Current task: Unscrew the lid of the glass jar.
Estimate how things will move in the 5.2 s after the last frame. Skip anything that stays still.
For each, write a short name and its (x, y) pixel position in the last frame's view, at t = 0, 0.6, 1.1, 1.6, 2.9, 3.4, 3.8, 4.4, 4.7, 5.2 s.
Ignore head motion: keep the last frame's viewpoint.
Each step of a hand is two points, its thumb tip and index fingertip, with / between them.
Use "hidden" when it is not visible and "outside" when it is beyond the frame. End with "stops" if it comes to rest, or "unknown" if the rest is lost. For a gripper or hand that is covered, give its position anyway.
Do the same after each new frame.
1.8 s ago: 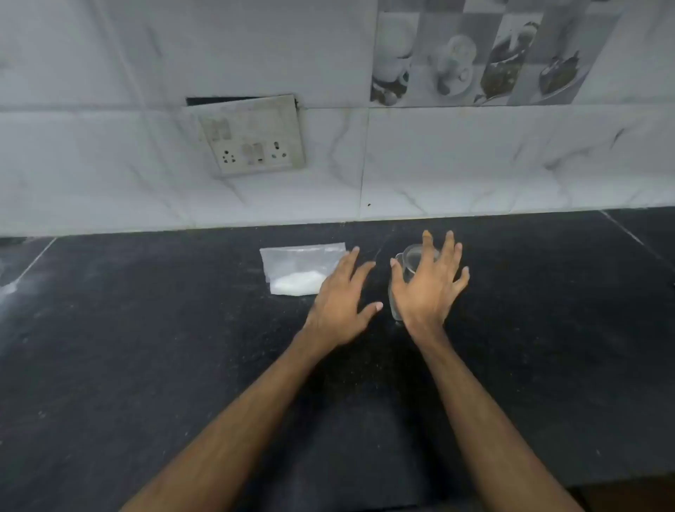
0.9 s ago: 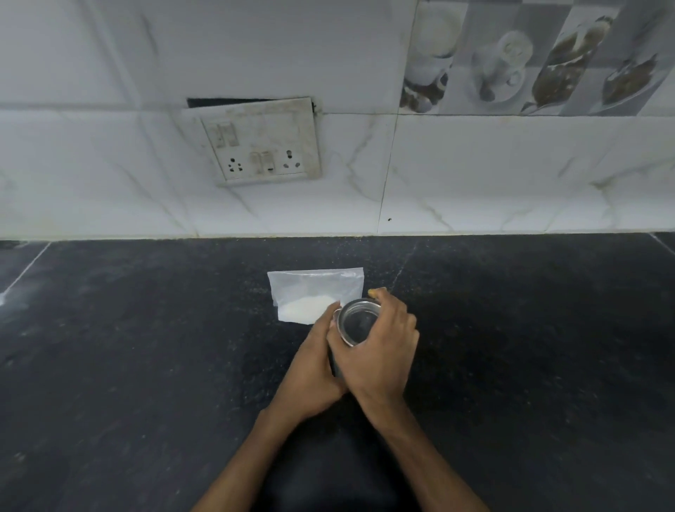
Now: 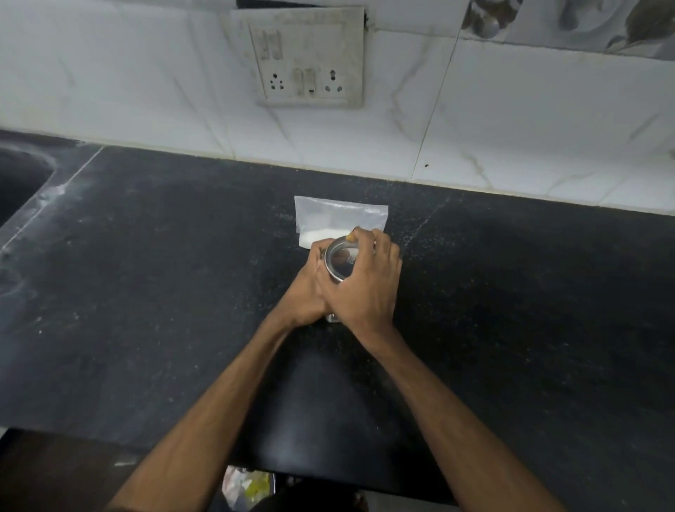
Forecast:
clear square glass jar: (342, 285) (339, 283) (331, 288) (319, 285) (327, 295) (329, 294) (327, 295) (325, 293) (328, 295) (330, 294)
round metal-rimmed jar lid: (346, 259) (344, 258) (339, 263) (325, 264) (322, 268) (324, 264) (323, 265) (323, 269) (323, 269) (329, 266)
left hand: (354, 295)/(338, 247) (356, 307)/(340, 250) (342, 314)/(339, 253) (339, 301)/(332, 252) (335, 321)/(332, 255) stops
right hand: (318, 260)/(353, 231) (319, 269)/(352, 245) (313, 275)/(344, 250) (300, 258)/(323, 240) (309, 288)/(308, 255) (300, 268)/(320, 227) (290, 275)/(313, 230) (298, 291)/(297, 234) (305, 286)/(297, 249) (300, 274)/(325, 228)

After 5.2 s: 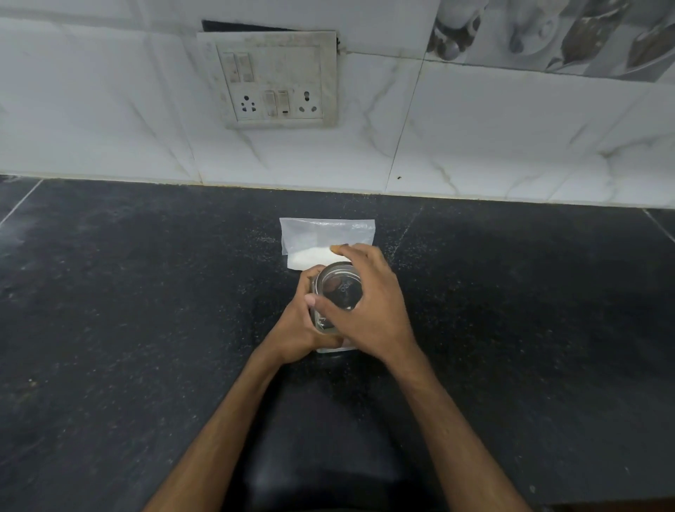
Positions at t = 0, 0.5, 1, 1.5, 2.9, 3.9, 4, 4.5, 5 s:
round metal-rimmed jar lid: (341, 287) (339, 287) (339, 287) (340, 287) (339, 290) (339, 289) (340, 289) (338, 292) (344, 255)
right hand: (312, 299)/(330, 249) (315, 298)/(322, 256) (308, 301)/(326, 247) (309, 296)/(343, 247) (309, 306)/(338, 244) (312, 303)/(334, 232) (318, 305)/(332, 241) (319, 306)/(317, 254) (330, 286)/(311, 220)

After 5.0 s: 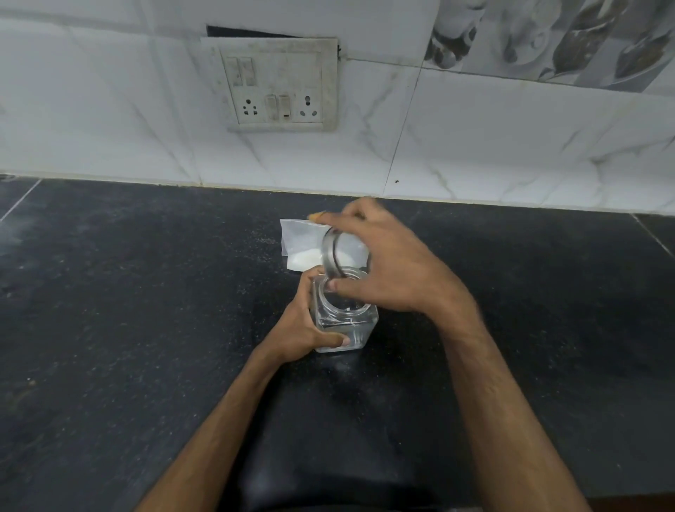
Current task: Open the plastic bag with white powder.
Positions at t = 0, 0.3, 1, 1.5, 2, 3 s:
round metal-rimmed jar lid: (346, 254) (407, 290) (421, 315) (413, 315) stops
zip plastic bag with white powder: (320, 244) (320, 244) (320, 244) (320, 244) (325, 238) (329, 217)
left hand: (349, 342)/(333, 274) (346, 342)/(333, 276) (346, 342)/(333, 275) (346, 341)/(333, 274) (345, 341)/(332, 273) (299, 202)/(302, 205)
right hand: (332, 284)/(314, 220) (388, 295)/(416, 303) (399, 318)/(414, 323) (364, 224)/(380, 225) (363, 201)/(372, 204) (361, 228)/(370, 225)

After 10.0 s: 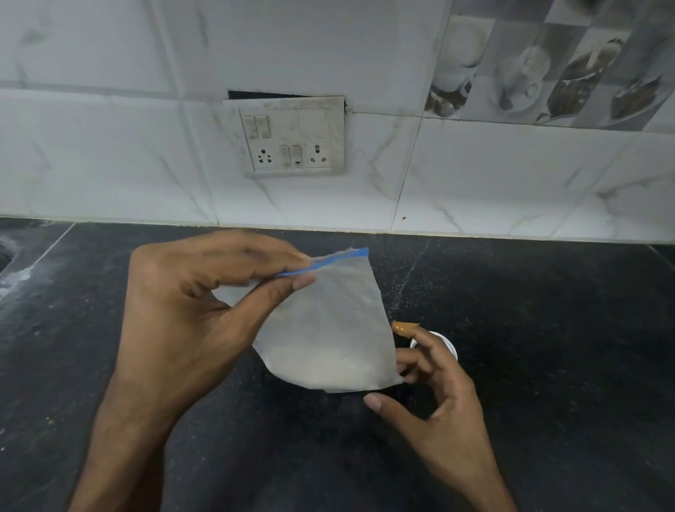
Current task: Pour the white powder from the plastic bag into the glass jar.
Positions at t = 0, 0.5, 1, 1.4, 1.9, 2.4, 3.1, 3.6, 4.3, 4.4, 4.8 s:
zip plastic bag with white powder: (330, 329) (334, 336) (356, 321) (358, 321) (365, 326) (373, 323) (385, 318) (440, 297) (445, 303) (447, 304) (445, 295)
right hand: (366, 393)/(390, 329) (414, 361)/(443, 333) (457, 333)/(500, 320) (457, 334)/(485, 324) (474, 331)/(488, 331) (467, 337)/(470, 320) (485, 317)/(514, 319) (540, 281)/(581, 276) (552, 283)/(555, 277) (557, 279)/(562, 273) (551, 281)/(555, 262)

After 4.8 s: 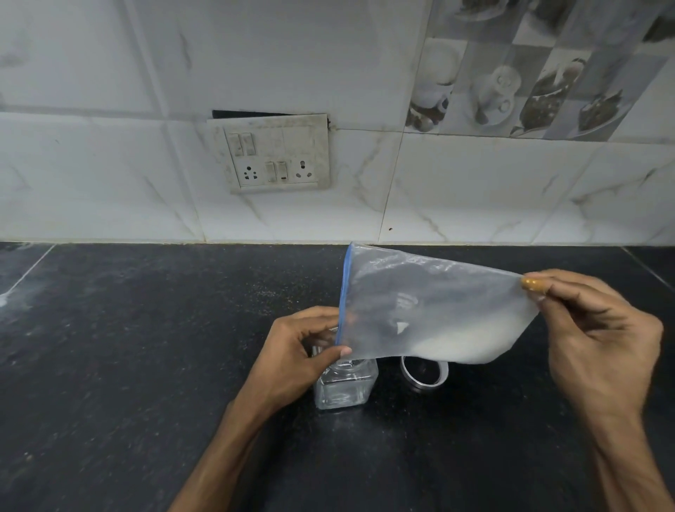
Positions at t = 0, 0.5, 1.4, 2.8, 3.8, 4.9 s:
zip plastic bag with white powder: (432, 307) (417, 305) (410, 299) (406, 298) (401, 300) (407, 298)
left hand: (348, 346)/(358, 316) (340, 348)/(347, 320) (332, 339)/(335, 341) (335, 338)/(345, 324) (335, 343)/(342, 324) (343, 354)/(338, 358)
right hand: (531, 289)/(534, 272) (509, 290)/(499, 265) (498, 268)/(492, 263) (492, 272)/(504, 252) (487, 271)/(501, 250) (493, 264)/(504, 245)

